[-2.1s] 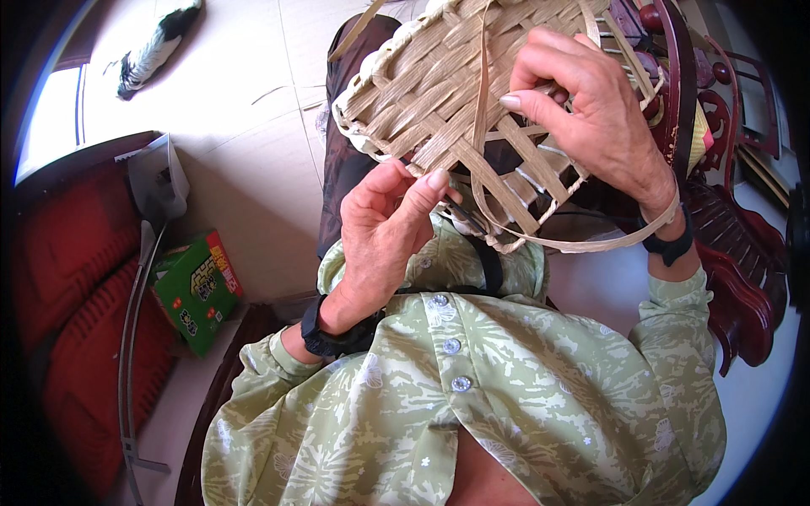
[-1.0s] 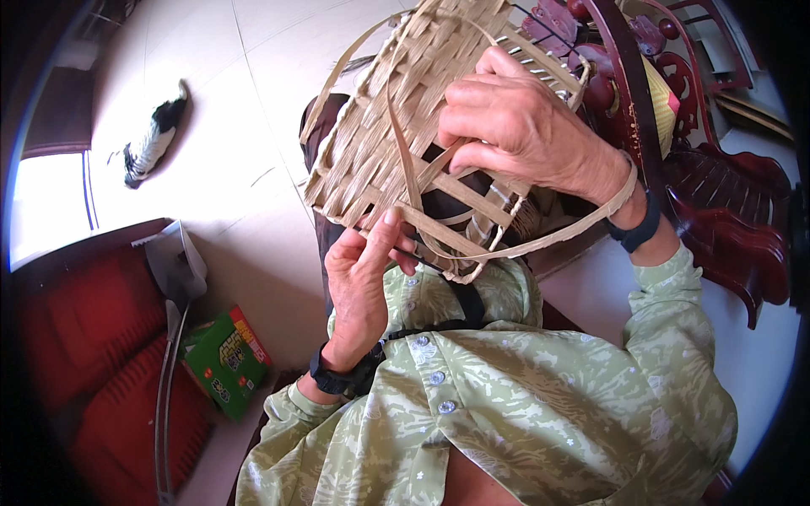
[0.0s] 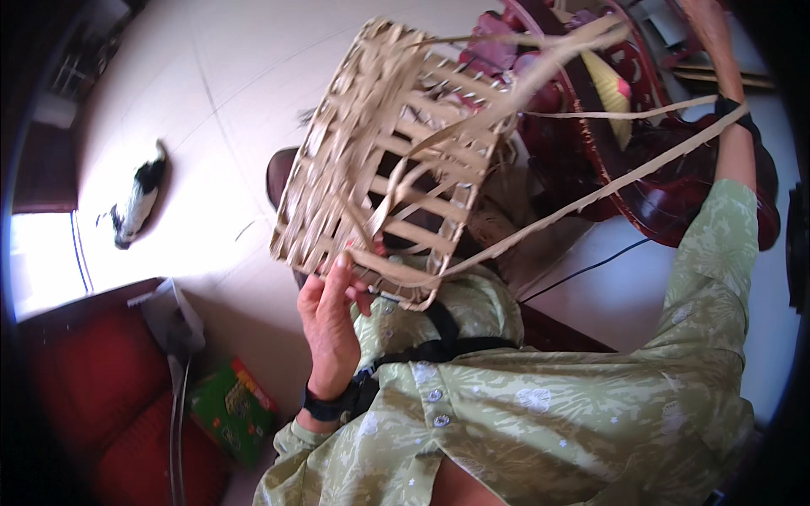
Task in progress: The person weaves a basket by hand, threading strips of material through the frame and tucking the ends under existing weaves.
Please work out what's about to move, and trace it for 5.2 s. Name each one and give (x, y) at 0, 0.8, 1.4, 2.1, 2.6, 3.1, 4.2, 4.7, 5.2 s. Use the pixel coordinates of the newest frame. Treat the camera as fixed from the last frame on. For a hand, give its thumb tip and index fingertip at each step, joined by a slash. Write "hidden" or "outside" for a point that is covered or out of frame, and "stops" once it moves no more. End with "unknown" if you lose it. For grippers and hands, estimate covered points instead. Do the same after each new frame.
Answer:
woven basket: (395, 164) (383, 171) (383, 178) (395, 160) (403, 164) (387, 173) (386, 200) stops
long tan weaving strip: (557, 215) (426, 338) (499, 325) (491, 319) (471, 273) (448, 222) (485, 302) (478, 251) (469, 198)
left hand: (337, 258)/(350, 271) (341, 255)/(358, 268) (336, 260)/(353, 268) (336, 262)/(348, 273) (329, 260)/(342, 283) (335, 265)/(348, 275) (337, 254)/(356, 258) stops
right hand: outside (407, 249)/(415, 243) (421, 103)/(429, 125) (373, 205)/(394, 210) unknown

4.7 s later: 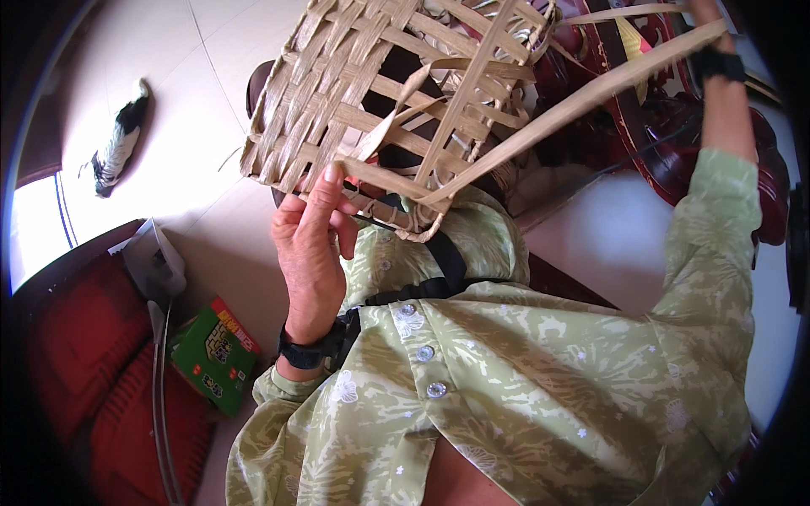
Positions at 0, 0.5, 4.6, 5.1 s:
long tan weaving strip: (500, 170) (492, 108) (494, 122) (556, 209)
left hand: (327, 172)/(342, 165) (329, 175)/(345, 168) (326, 174)/(349, 188) (319, 187)/(336, 175)

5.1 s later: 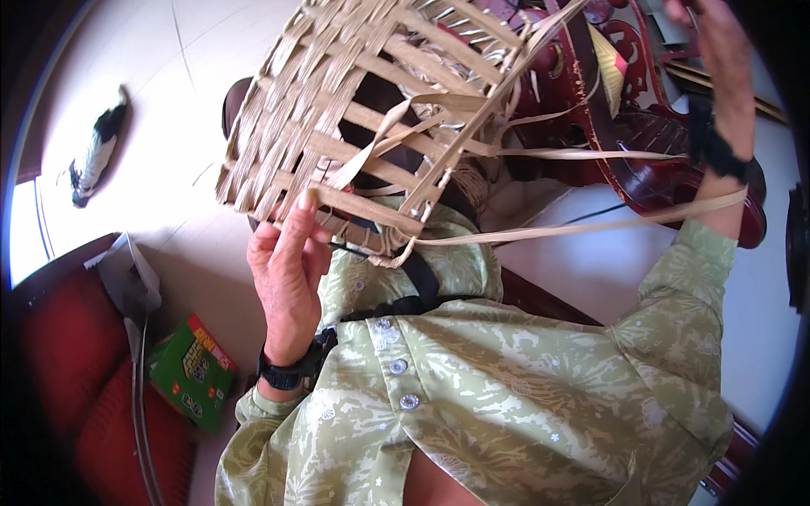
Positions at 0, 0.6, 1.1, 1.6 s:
long tan weaving strip: (532, 233) (449, 202) (465, 173) (478, 149)
left hand: (299, 205)/(315, 193) (307, 194)/(320, 211) (305, 203)/(320, 201) (313, 188)/(329, 204)

